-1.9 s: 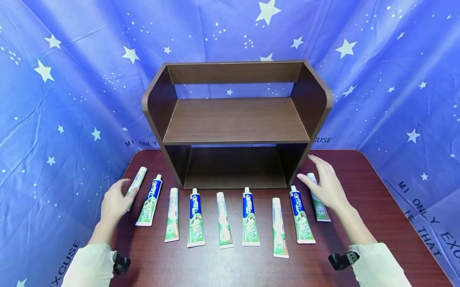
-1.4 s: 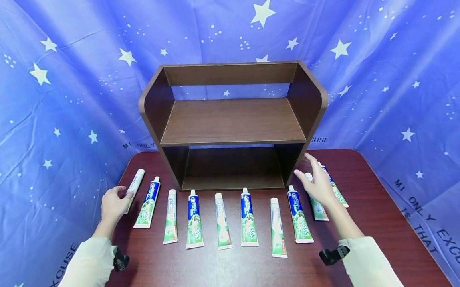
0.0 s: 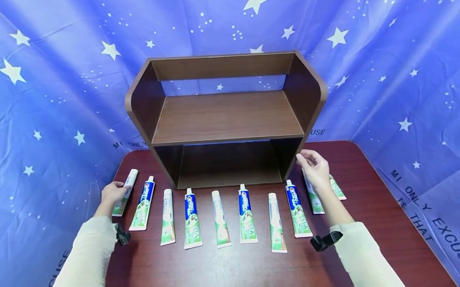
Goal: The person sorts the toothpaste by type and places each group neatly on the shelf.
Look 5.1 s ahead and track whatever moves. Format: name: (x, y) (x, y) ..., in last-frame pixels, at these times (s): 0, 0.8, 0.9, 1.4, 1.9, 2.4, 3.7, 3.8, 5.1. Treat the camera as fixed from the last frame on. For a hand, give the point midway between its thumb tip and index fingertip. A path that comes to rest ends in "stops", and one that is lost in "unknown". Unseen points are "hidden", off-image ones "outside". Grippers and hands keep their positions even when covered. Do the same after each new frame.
white and green toothpaste tube: (126, 192) (127, 193) (128, 193) (127, 193) (127, 193) (122, 189) (145, 198) (146, 198) (155, 202)
left hand: (127, 187) (131, 189) (131, 190) (130, 194) (129, 192) (123, 187) (149, 194) (150, 195) (159, 196)

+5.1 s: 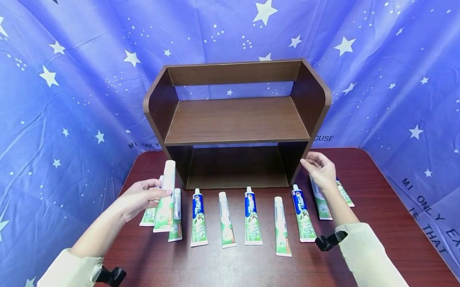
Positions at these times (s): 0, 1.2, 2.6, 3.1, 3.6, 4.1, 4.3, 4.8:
white and green toothpaste tube: (167, 196) (188, 160) (194, 107) (192, 115) (192, 117) stops
left hand: (170, 192) (194, 154) (203, 103) (197, 112) (191, 113) (191, 112) (190, 112) (194, 111)

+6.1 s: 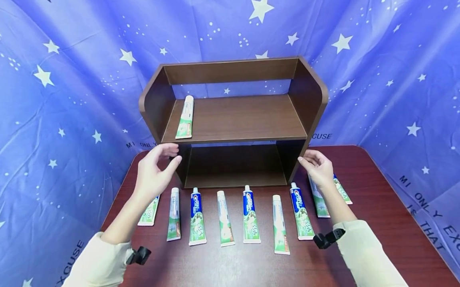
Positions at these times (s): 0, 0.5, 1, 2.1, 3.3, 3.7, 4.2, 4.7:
left hand: (180, 152) (170, 175) (160, 179) (152, 191) (154, 198) (155, 197) (156, 198) (158, 201)

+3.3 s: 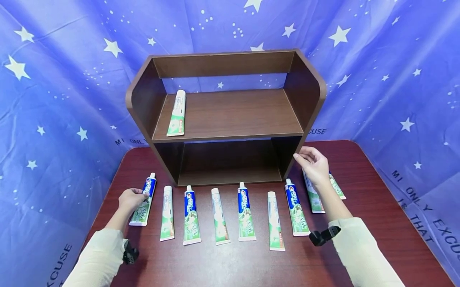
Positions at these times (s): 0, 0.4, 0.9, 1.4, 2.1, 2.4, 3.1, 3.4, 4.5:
blue and green toothpaste tube: (144, 200) (145, 200) (146, 200) (147, 204) (149, 209) (151, 213) (161, 217) (166, 216) (184, 203)
left hand: (146, 197) (147, 197) (148, 197) (150, 201) (152, 204) (154, 209) (166, 212) (172, 210) (188, 197)

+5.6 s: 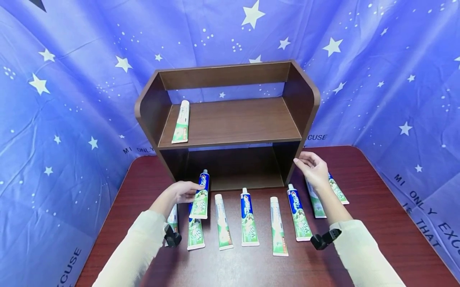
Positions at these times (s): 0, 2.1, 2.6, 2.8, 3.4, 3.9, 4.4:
blue and green toothpaste tube: (202, 195) (202, 170) stops
left hand: (205, 190) (205, 167) stops

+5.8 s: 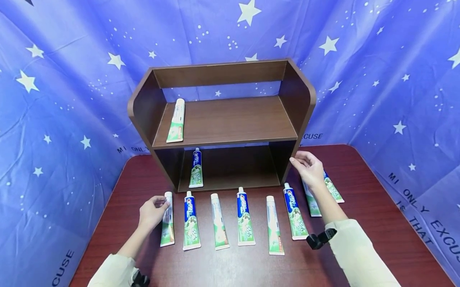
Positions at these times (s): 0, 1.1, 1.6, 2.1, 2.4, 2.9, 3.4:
left hand: (168, 203) (168, 212) (170, 215) (172, 216) (173, 217) (171, 215) (170, 213)

